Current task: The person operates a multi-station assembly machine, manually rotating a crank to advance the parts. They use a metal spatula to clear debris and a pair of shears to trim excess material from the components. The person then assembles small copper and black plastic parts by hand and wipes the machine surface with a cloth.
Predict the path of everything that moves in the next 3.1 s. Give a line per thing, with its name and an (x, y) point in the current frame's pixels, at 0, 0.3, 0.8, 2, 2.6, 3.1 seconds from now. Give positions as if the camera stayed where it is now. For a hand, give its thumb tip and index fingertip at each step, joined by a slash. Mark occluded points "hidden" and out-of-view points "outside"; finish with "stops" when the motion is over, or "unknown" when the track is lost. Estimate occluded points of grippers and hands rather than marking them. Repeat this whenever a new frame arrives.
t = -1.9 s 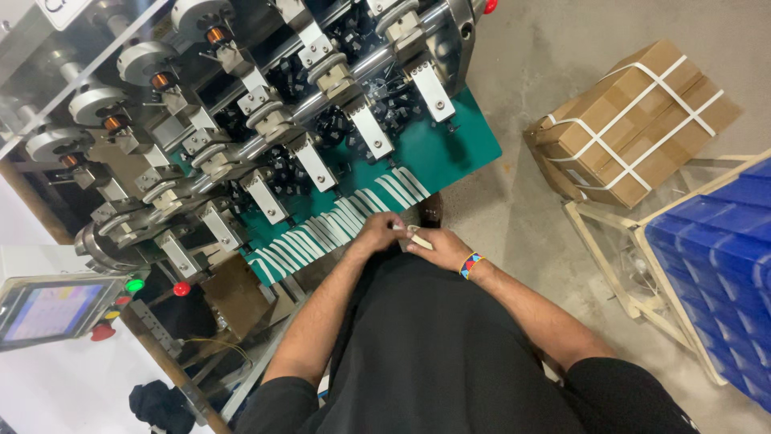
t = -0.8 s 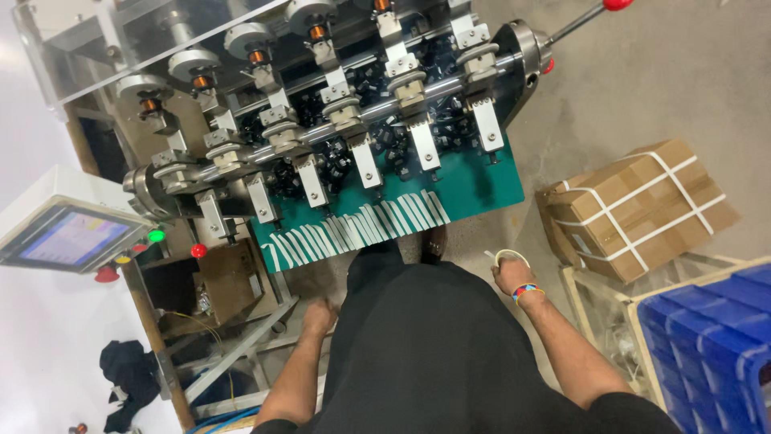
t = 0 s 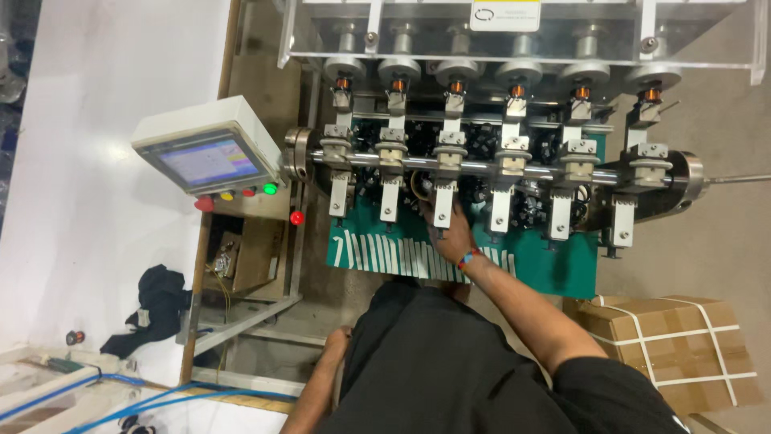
long crank handle with red knob: (737, 180) (737, 180) (750, 178) (734, 205) (755, 180) (755, 180)
left hand: (356, 325)/(358, 330) (299, 241)/(312, 250) (295, 180)/(319, 195) (301, 181)/(320, 193) (262, 186)/(292, 189) (326, 230)/(344, 234)
right hand: (429, 220)/(418, 195) (525, 295)/(525, 295) (764, 128)/(755, 143) (747, 206)/(741, 227) (673, 171)/(661, 173) (605, 231)/(621, 219)

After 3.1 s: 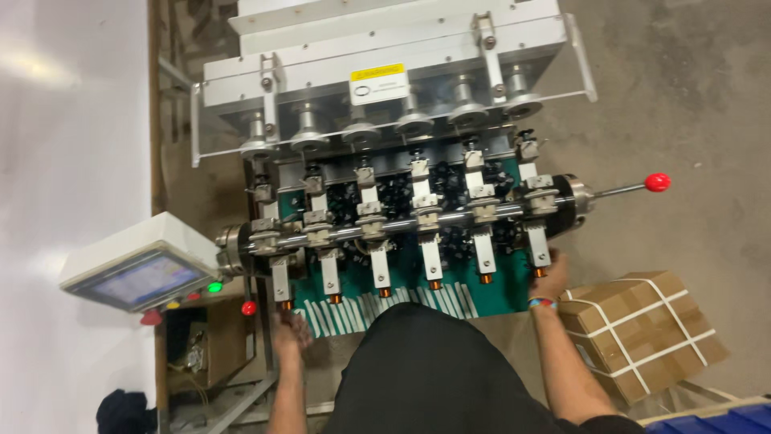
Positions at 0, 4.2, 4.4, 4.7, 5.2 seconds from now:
black-handled metal shears: hidden (419, 317) (434, 311) (484, 308) (643, 281)
right hand: (538, 248)/(548, 235) (421, 332)/(425, 310) (437, 324)/(441, 303) (492, 320)/(487, 300) (672, 290)/(645, 268)

